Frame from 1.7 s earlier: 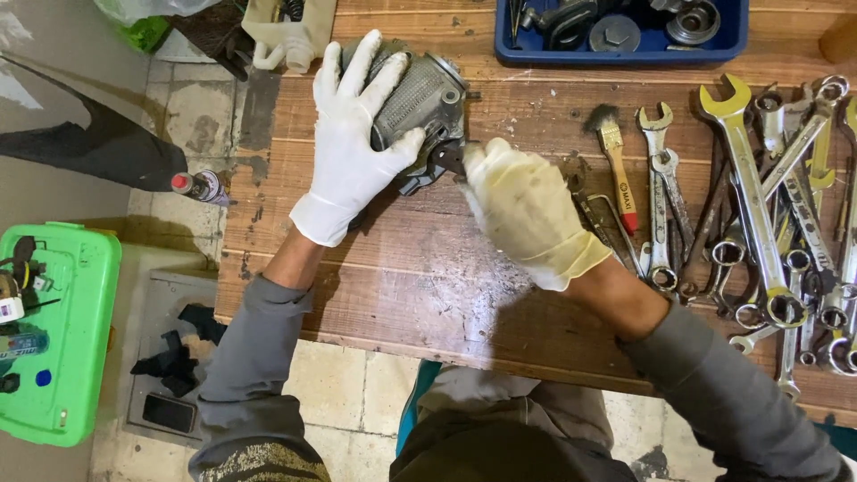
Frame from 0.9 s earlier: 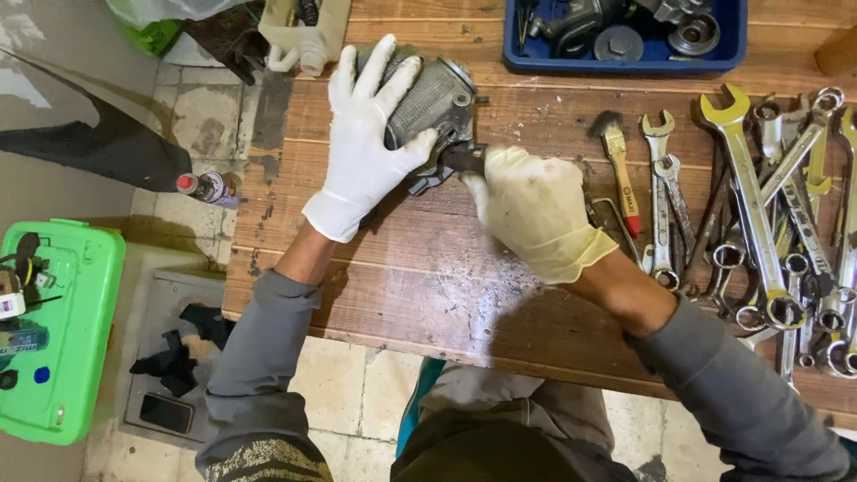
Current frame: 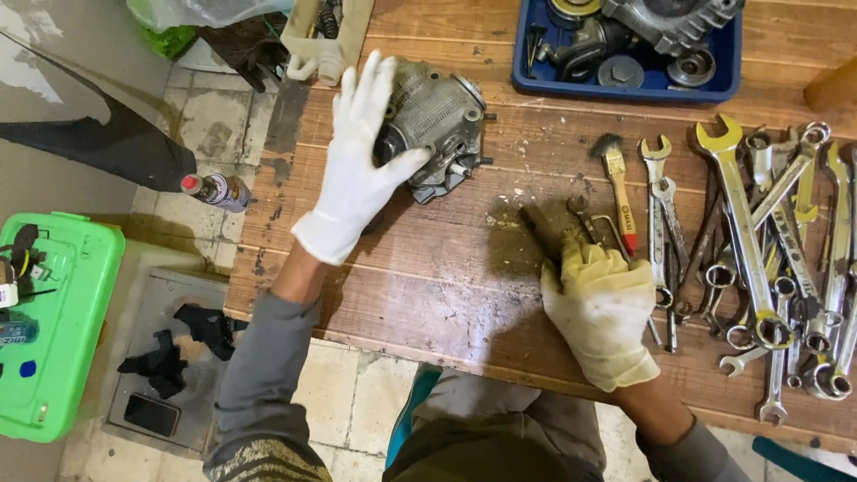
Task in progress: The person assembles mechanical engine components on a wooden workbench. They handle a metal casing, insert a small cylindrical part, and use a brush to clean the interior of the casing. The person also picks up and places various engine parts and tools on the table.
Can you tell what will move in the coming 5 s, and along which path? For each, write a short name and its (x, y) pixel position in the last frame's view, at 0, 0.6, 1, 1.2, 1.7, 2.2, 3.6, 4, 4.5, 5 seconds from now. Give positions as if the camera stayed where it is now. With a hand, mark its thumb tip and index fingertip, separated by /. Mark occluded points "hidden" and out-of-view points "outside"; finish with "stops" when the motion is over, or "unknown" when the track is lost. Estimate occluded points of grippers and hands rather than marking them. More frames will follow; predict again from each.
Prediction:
grey cylinder head with black intake pipe: (428, 129) (420, 127) (427, 106) (427, 95) (418, 106) (409, 70) outside outside outside outside
cut-open plastic jug of parts: (325, 33) (325, 33) (325, 33) (325, 33) outside outside outside outside outside (338, 15)
left hand: (426, 154)/(390, 59) (392, 222)/(337, 167) (376, 178)/(339, 119) (368, 160)/(340, 91) (325, 63)/(291, 11) (337, 70)/(304, 37) (328, 66)/(299, 27) (326, 67)/(288, 11) (324, 54)/outside (294, 41)/(223, 8)
right hand: (548, 256)/(577, 264) (444, 86)/(447, 20) (419, 157)/(443, 53) (416, 151)/(445, 8) (408, 153)/(388, 26) (399, 114)/(386, 3) (442, 29)/outside (438, 18)/outside outside (755, 139)/(762, 99)

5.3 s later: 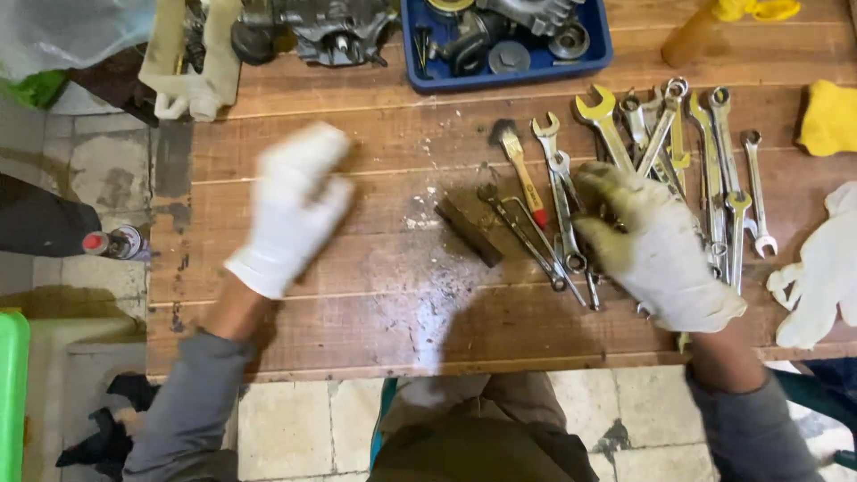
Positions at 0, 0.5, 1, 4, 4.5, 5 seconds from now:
grey cylinder head with round opening and brass pipe: (533, 12) (533, 12) (533, 12) outside outside (476, 172)
scraper knife with dark handle: (469, 232) (496, 218) hidden (557, 190) stops
left hand: (339, 174)/(354, 142) (482, 208)/(492, 158) (580, 165)/(593, 103) outside outside (465, 127)/(455, 74)
right hand: (577, 219)/(574, 171) (500, 234)/(510, 232) (566, 215)/(574, 219) (582, 244)/(550, 227) (596, 231)/(576, 234) (531, 232)/(538, 225)

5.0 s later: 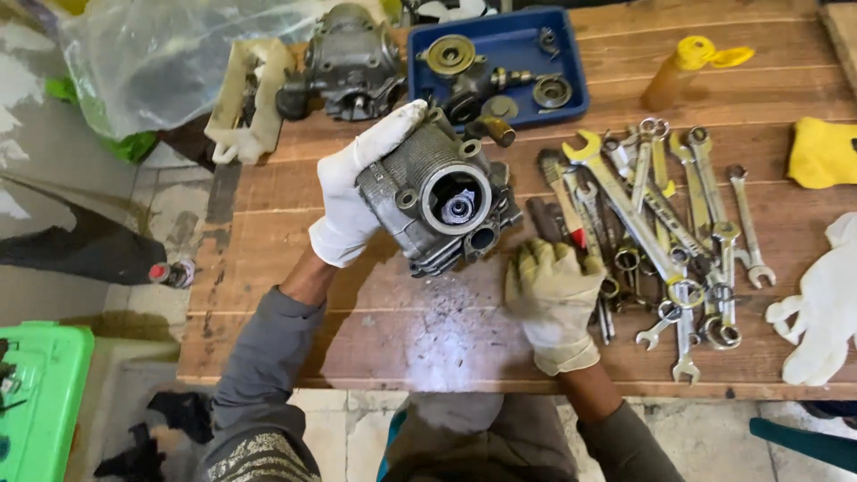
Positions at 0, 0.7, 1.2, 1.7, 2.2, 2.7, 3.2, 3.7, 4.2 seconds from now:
grey cylinder head with round opening and brass pipe: (439, 194) (415, 244) (420, 233) (411, 229) (418, 228) stops
left hand: (425, 157)/(412, 117) (408, 218)/(402, 189) (420, 229)/(409, 189) (406, 218)/(400, 188) (405, 199)/(418, 174) (409, 210)/(408, 168) (392, 230)/(369, 170) (385, 223)/(359, 162) (382, 223)/(365, 166)
right hand: (518, 259)/(525, 253) (516, 261)/(521, 251) (511, 257)/(518, 245) (507, 260)/(512, 250) (505, 257)/(507, 249) (502, 259)/(507, 250) (502, 257)/(510, 248) (536, 201)/(539, 184) (542, 52)/(556, 29)

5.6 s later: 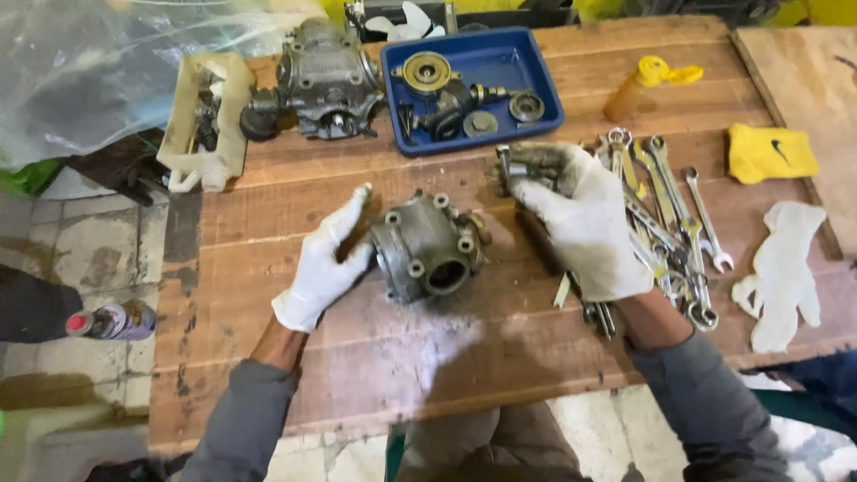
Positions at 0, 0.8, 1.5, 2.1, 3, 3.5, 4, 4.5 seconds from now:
small metal rocker arm: (510, 169) (463, 359) (451, 336) (450, 333) (455, 316) (460, 300) (461, 299) (457, 286)
left hand: (371, 243)/(365, 194) (464, 364)/(456, 336) (429, 324)/(424, 308) (429, 319)/(423, 306) (420, 311)/(421, 291) (386, 304)/(368, 276) (401, 293)/(384, 266) (416, 276)/(399, 249)
right hand: (512, 184)/(523, 146) (464, 375)/(467, 347) (472, 365)/(480, 341) (469, 355)/(481, 349) (477, 329)/(486, 331) (467, 311)/(478, 316) (472, 315)/(479, 317) (457, 292)/(462, 292)

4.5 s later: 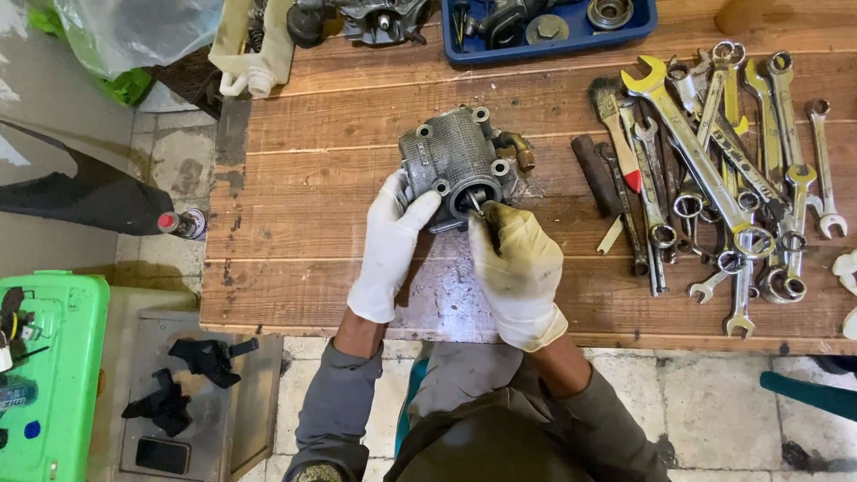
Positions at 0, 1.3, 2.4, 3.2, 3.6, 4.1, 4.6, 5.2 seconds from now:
left hand: (440, 193)/(427, 163) (456, 200)/(433, 155) (448, 198)/(436, 159) (442, 193)/(436, 157) (437, 186)/(435, 160) (461, 189)/(455, 163) (457, 183)/(450, 159) (454, 183)/(447, 159)
right hand: (477, 211)/(482, 211) (472, 210)/(481, 205) (472, 206)/(480, 195) (474, 205)/(476, 204) (476, 211)/(479, 204) (480, 211)/(485, 206) (468, 207)/(502, 204) (461, 205)/(482, 210)

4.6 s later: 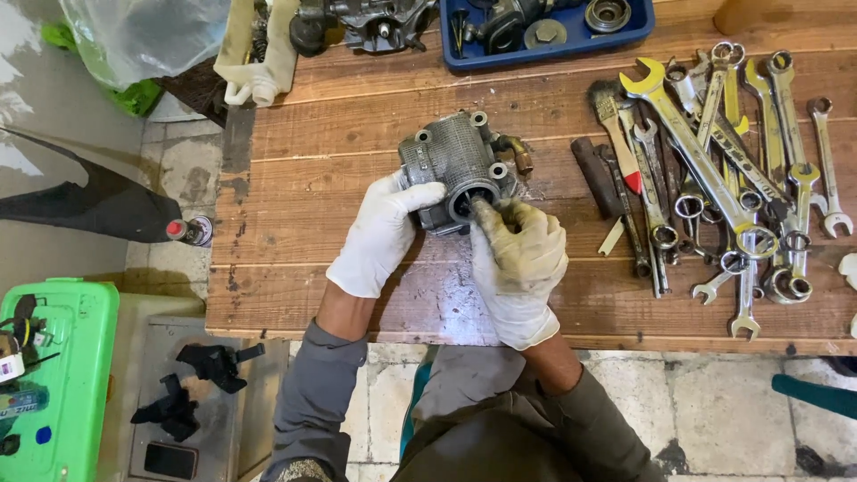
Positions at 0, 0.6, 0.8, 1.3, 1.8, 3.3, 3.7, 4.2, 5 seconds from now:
small metal rocker arm: (471, 205) (479, 218) (479, 216) (483, 222) (481, 211) (481, 216) (481, 211) (490, 204) hidden
right hand: (468, 210)/(501, 206) (461, 208)/(482, 213) (464, 209)/(481, 213) (472, 215)/(481, 213) (468, 210)/(481, 212) (468, 210)/(481, 207) (464, 208)/(478, 208) (477, 206)/(489, 207) (481, 206)/(503, 210)

